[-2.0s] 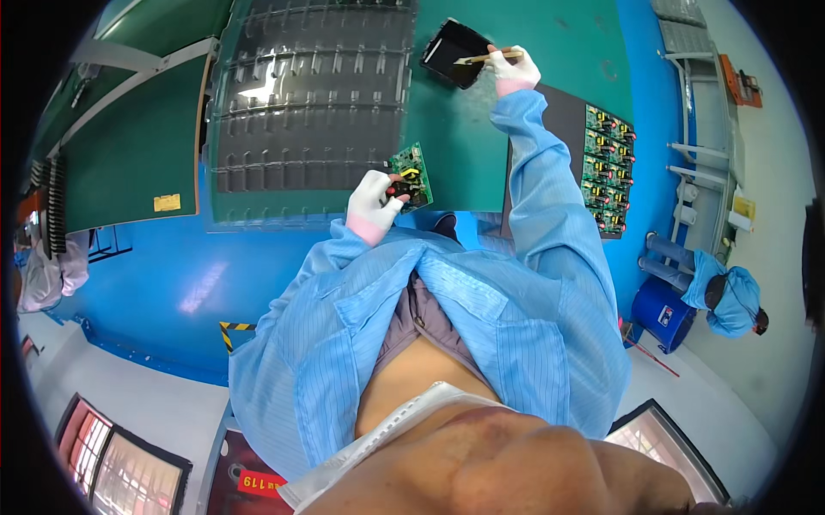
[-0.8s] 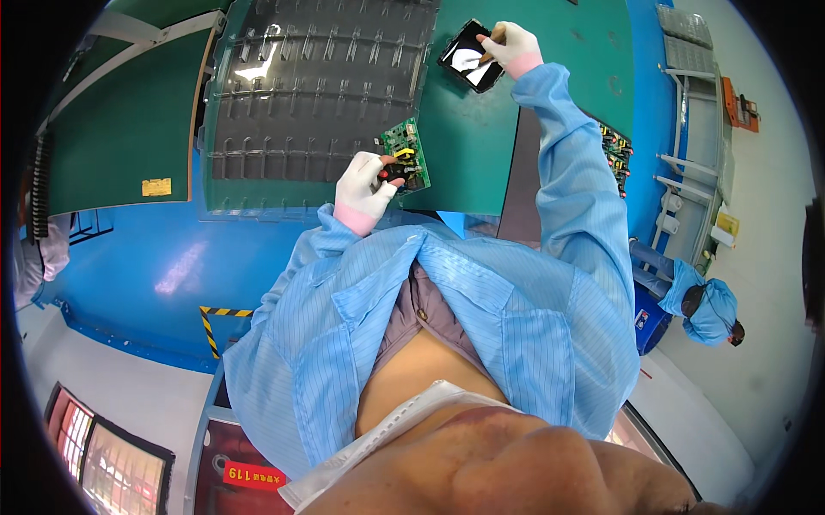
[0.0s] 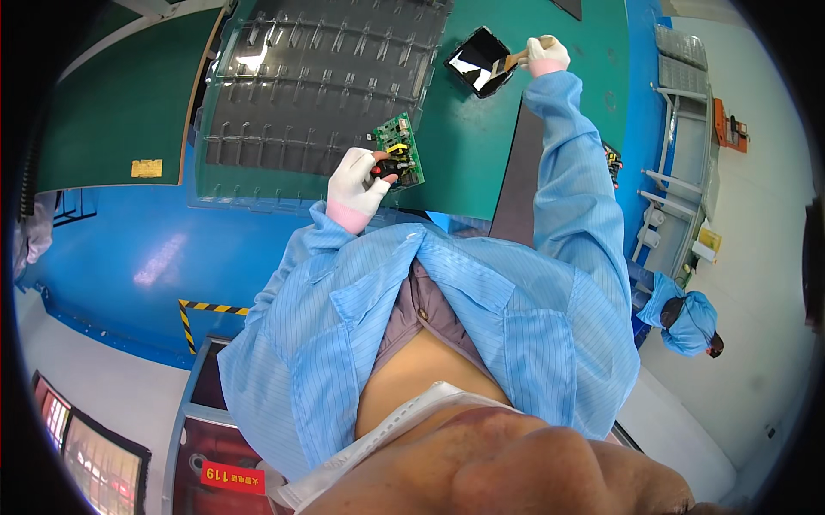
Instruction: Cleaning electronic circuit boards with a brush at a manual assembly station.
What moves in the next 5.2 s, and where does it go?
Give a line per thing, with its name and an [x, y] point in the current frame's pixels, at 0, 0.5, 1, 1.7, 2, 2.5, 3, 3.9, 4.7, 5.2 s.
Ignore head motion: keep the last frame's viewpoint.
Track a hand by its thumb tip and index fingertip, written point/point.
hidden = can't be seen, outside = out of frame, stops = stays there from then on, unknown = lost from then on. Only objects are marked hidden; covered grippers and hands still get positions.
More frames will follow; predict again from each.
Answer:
wooden-handled flat brush: [511, 62] [523, 57] [535, 163] [554, 200] [566, 200] [557, 199] [551, 197] [597, 201] [579, 187] [583, 165]
green circuit board: [397, 152] [395, 142] [417, 119] [471, 135] [494, 144] [494, 152] [490, 151] [472, 114] [453, 110] [450, 122]
left hand: [386, 182]/[386, 159] [382, 175]/[382, 149] [392, 150]/[407, 121] unknown
right hand: [533, 41]/[533, 42] [545, 32]/[547, 31] [580, 213]/[578, 198] [574, 236]/[580, 225] [583, 233]/[589, 225] [582, 233]/[587, 226] [568, 228]/[577, 219] [629, 244]/[626, 230] [616, 203]/[606, 183] [617, 180]/[616, 159]

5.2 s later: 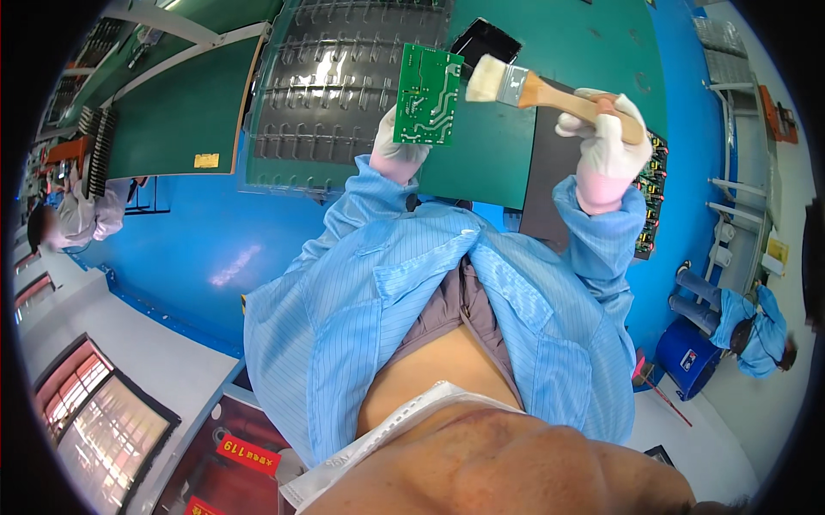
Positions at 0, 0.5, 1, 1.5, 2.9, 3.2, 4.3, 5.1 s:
wooden-handled flat brush: [548, 95] [538, 99] [482, 118] [483, 132] [465, 111] [484, 132] [512, 151] [526, 160]
green circuit board: [428, 95] [415, 93] [409, 84] [408, 87] [398, 91] [390, 90] outside outside
left hand: [417, 114]/[422, 97] [407, 117]/[414, 97] [401, 108]/[407, 80] [403, 123]/[403, 96] [385, 118]/[389, 92] [378, 117]/[381, 101] outside outside
right hand: [593, 102]/[587, 82] [589, 113]/[588, 95] [544, 118]/[538, 99] [534, 138]/[525, 121] [521, 116]/[513, 96] [531, 139]/[523, 126] [554, 165]/[550, 161] [558, 183]/[559, 176]

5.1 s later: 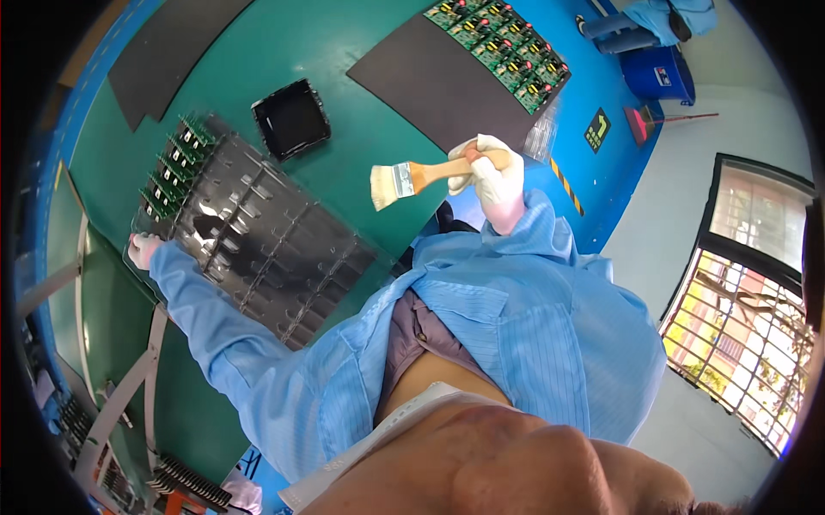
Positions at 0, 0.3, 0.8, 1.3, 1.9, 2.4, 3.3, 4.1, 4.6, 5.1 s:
wooden-handled flat brush: [432, 173] [522, 121] [647, 122] [632, 104] [574, 79] [335, 100] [297, 115] [296, 111] [295, 96] [273, 86]
green circuit board: [532, 95] [532, 95] [524, 83] [532, 116] [444, 118] [426, 203] [346, 263] [338, 272] [321, 276] [289, 294]
left hand: [149, 220]/[152, 214] [253, 158]/[250, 151] [528, 95]/[518, 83] [521, 116]/[516, 106] [443, 133]/[435, 124] [425, 218]/[415, 206] [354, 274]/[342, 261] [353, 276]/[337, 267] [340, 281]/[323, 272] [318, 291]/[297, 285]
right hand: [473, 159]/[466, 150] [561, 120]/[554, 112] [674, 143]/[669, 133] [661, 120]/[655, 113] [613, 84]/[603, 82] [361, 86]/[352, 78] [295, 107]/[300, 98] [279, 106]/[279, 98] [268, 79]/[276, 74] [261, 64]/[265, 61]

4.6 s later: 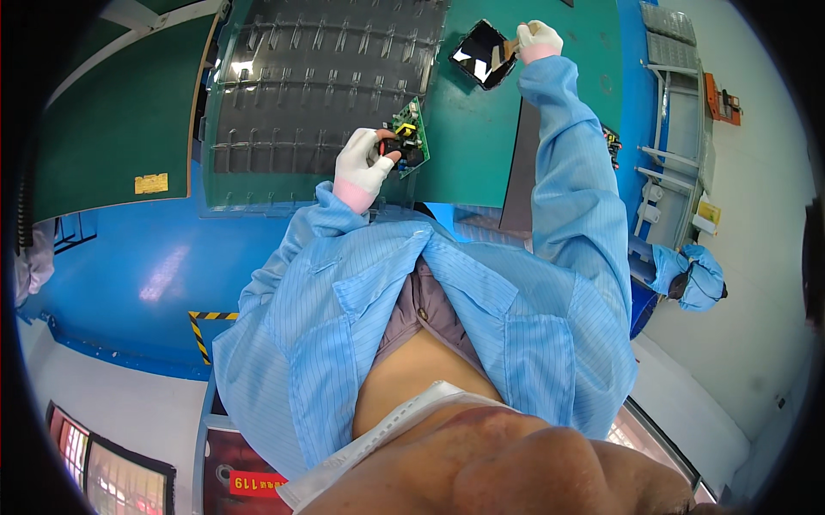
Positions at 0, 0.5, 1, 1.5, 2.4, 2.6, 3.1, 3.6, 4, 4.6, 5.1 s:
wooden-handled flat brush: [507, 53] [537, 39] [559, 142] [572, 184] [564, 183] [563, 186] [615, 189] [560, 163] [588, 156] stops
green circuit board: [407, 138] [402, 110] [436, 103] [520, 124] [511, 126] [510, 127] [501, 121] [485, 90] [481, 117] [480, 125] [451, 97]
left hand: [391, 161]/[392, 140] [389, 143]/[392, 117] [402, 128]/[426, 100] [476, 146]/[510, 122] [466, 148]/[500, 124] [463, 150]/[497, 127] [462, 148]/[484, 123] [459, 126]/[472, 94] [457, 142]/[472, 116] [460, 154]/[473, 126] [437, 133]/[440, 100]
right hand: [518, 28]/[519, 33] [556, 29]/[556, 31] [592, 199]/[598, 187] [586, 226]/[596, 225] [586, 227]/[593, 225] [588, 230]/[594, 228] [624, 248]/[634, 242] [608, 198]/[608, 183] [627, 189]/[628, 176] [610, 173]/[612, 156] [616, 182]/[616, 165]

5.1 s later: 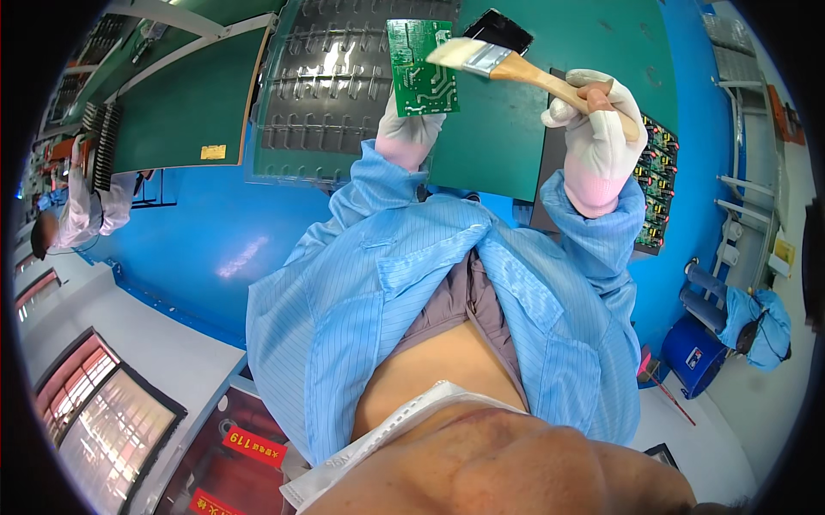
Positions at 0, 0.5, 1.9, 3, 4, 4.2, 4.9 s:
wooden-handled flat brush: [526, 73] [517, 129] [416, 121] [363, 103] [519, 121] [528, 123] [546, 151]
green circuit board: [423, 67] [408, 63] [376, 69] [362, 69] outside outside outside
left hand: [411, 99]/[416, 72] [397, 99]/[399, 70] [372, 99]/[377, 73] [367, 94]/[365, 75] outside outside outside
right hand: [585, 105]/[580, 85] [555, 150]/[549, 151] [469, 140]/[463, 136] [399, 115]/[397, 114] [563, 141]/[549, 139] [571, 146]/[559, 144] [579, 180]/[574, 176]

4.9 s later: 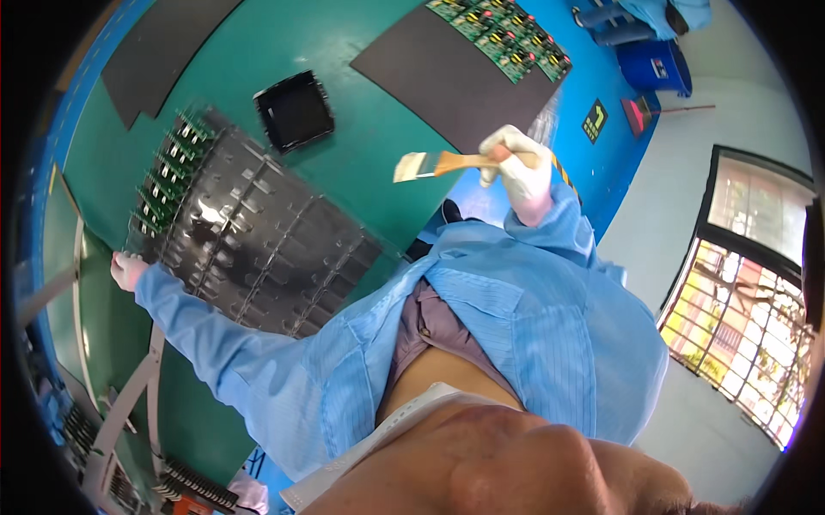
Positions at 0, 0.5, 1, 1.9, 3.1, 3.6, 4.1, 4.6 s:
wooden-handled flat brush: [454, 162] [601, 104] [638, 134] [492, 68] [320, 82] [324, 86] [294, 100] [314, 101]
green circuit board: [514, 66] [514, 66] [512, 74] [458, 147] [342, 253] [340, 253] [332, 267] [305, 276]
left hand: [129, 243]/[126, 238] [463, 77]/[451, 70] [508, 72]/[502, 65] [455, 161]/[448, 149] [362, 272]/[345, 260] [360, 272]/[343, 258] [357, 280]/[338, 272] [336, 287]/[314, 280]
right hand: [500, 153]/[493, 154] [623, 120]/[622, 112] [660, 150]/[659, 147] [541, 57]/[529, 55] [324, 50]/[327, 56] [306, 49]/[310, 45] [280, 89]/[278, 91] [303, 95]/[298, 97]

